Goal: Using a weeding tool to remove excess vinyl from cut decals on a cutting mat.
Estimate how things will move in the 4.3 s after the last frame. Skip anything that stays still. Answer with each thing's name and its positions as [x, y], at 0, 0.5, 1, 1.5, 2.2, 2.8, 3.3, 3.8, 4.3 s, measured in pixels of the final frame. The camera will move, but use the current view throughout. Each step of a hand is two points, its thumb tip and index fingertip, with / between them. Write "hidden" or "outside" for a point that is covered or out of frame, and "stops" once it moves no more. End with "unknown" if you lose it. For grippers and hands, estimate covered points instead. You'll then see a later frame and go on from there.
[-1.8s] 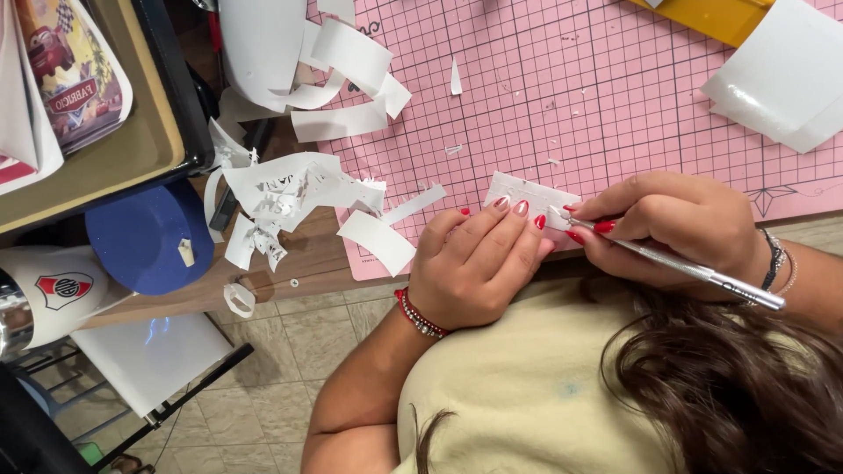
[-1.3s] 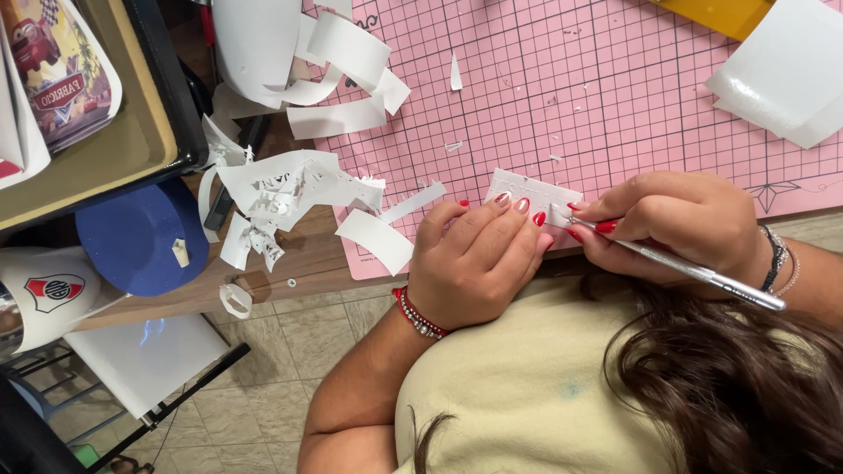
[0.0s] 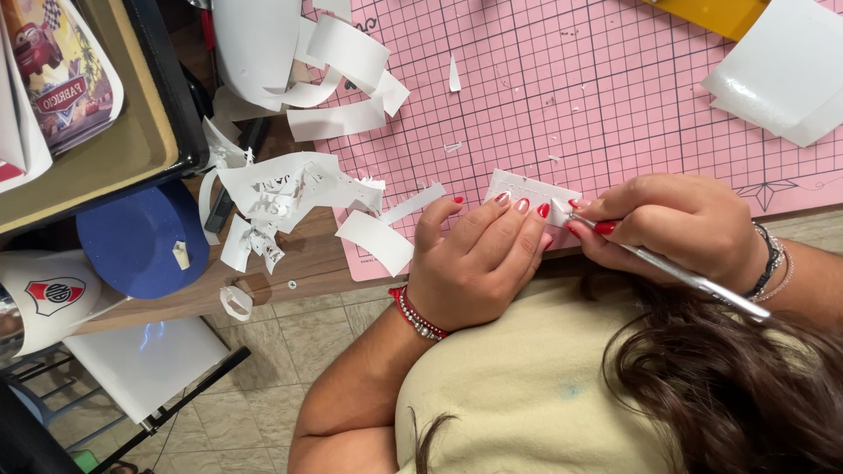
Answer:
silver craft knife: [669, 267] [662, 253] [686, 278] [709, 277] [722, 303] [665, 284] [663, 283] [673, 288] [675, 295]
small white weeded decal: [535, 205] [533, 202] [525, 224] [554, 233] [565, 239] [555, 229] [554, 230] [543, 267] hidden
left hand: [548, 235]/[537, 225] [546, 237]/[540, 224] [562, 266]/[526, 253] [554, 267]/[532, 278] [570, 286]/[561, 268] [569, 273]/[561, 251] [568, 272]/[560, 254] [519, 283]/[536, 281] outside
right hand: [575, 230]/[625, 241] [581, 224]/[627, 233] [585, 239]/[644, 247] [611, 234]/[665, 243] [605, 245]/[660, 266] [590, 257]/[628, 257] [593, 254]/[632, 257] [594, 260]/[636, 261] [601, 272]/[635, 271]

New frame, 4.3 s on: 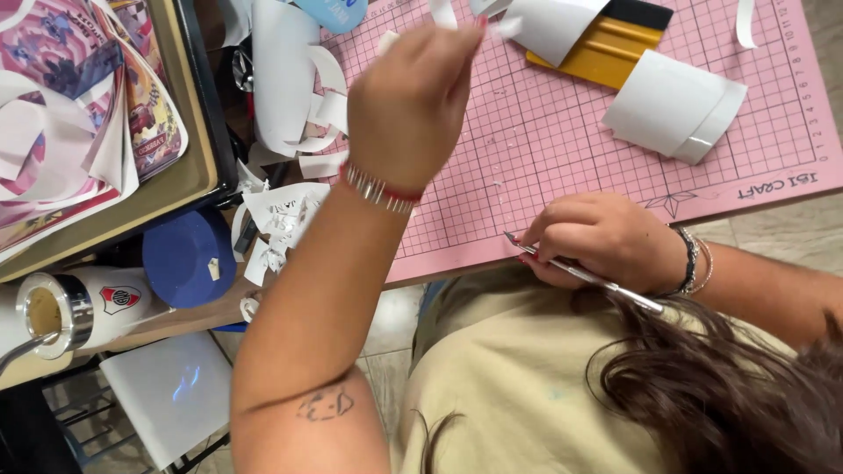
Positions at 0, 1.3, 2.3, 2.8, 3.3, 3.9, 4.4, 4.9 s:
silver craft knife: [585, 274] [627, 265] [733, 125] [725, 112] [591, 162] [657, 201] [556, 217] [540, 224]
white vinyl decal piece: [669, 104] [669, 104] [662, 95] [652, 99] [490, 191] [494, 194] stops
left hand: [464, 50]/[479, 29] [474, 209]/[468, 211] [419, 225]/[418, 223] [405, 245]/[403, 242] [424, 242]/[426, 240] [508, 269]/[479, 219] [518, 268]/[485, 215] [519, 265]/[486, 215]
right hand: [527, 260]/[551, 257] [565, 271]/[593, 258] [661, 142]/[704, 104] [635, 150]/[692, 106] [529, 230]/[553, 187] [618, 189]/[638, 173] [511, 206]/[527, 201] [507, 207]/[519, 205]

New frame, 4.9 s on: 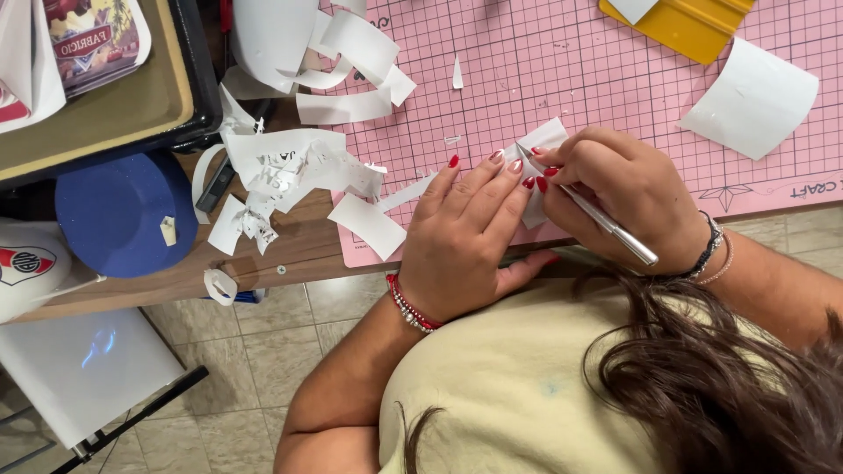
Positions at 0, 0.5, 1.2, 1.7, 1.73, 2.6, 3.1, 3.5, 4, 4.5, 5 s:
silver craft knife: [589, 208] [611, 237] [637, 274] [623, 255] [620, 255] [643, 246] [698, 233] [707, 260] [656, 199] [803, 203] [751, 162]
white vinyl decal piece: [536, 169] [538, 166] [540, 168] [532, 164] [531, 164] [526, 177] [532, 178] [508, 157] [520, 136] [520, 136] [542, 164]
white rectangular vinyl offcut: hidden hidden hidden hidden hidden [580, 148] [649, 135] [610, 154] [601, 159] [470, 122] [316, 79]
left hand: [557, 252]/[525, 191] [551, 239]/[522, 185] [549, 243]/[522, 181] [552, 244]/[525, 189] [550, 244]/[531, 192] [535, 237]/[533, 218] [533, 238]/[528, 225] [549, 253]/[521, 183] [565, 256]/[548, 205] [361, 111]/[311, 33] [530, 211]/[537, 159]
right hand: [552, 185]/[568, 184] [566, 207]/[580, 206] [589, 243]/[612, 247] [631, 206]/[559, 190] [625, 207]/[561, 189] [658, 211]/[607, 168] [729, 208]/[671, 159] [680, 173]/[655, 149] [611, 197]/[636, 129] [753, 135]/[686, 113] [678, 120]/[672, 150]

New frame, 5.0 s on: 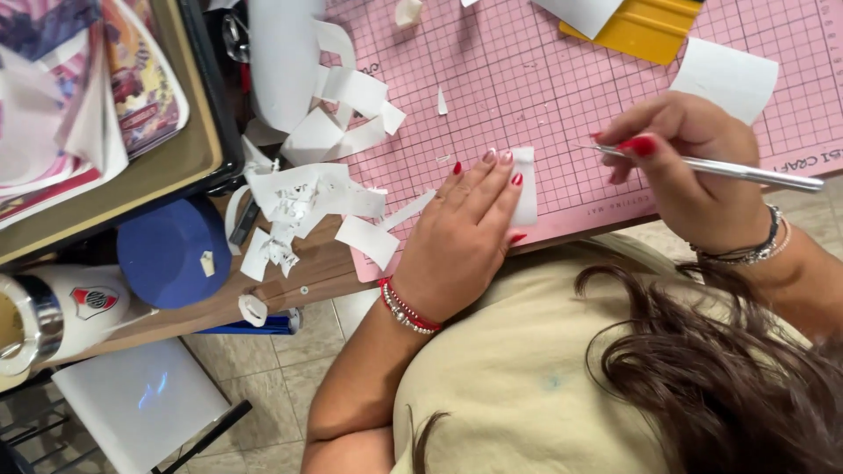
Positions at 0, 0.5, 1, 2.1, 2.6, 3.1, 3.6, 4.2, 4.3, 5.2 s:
silver craft knife: [709, 166] [633, 195] [632, 209] [626, 216] [614, 230] [616, 229] [617, 224] [612, 220] [613, 219] [619, 220]
white vinyl decal piece: [522, 186] [524, 195] stops
left hand: [519, 229]/[518, 182] [528, 225]/[522, 199] [522, 225]/[527, 182] [524, 216]/[529, 187] [519, 217]/[529, 176] [521, 219]/[527, 185] [523, 218]/[520, 189] stops
right hand: [634, 136]/[638, 162] [573, 184]/[618, 188] [572, 202]/[607, 199] [569, 211]/[601, 207] [568, 223]/[594, 219] [568, 226]/[593, 217] [564, 219]/[595, 213] stops

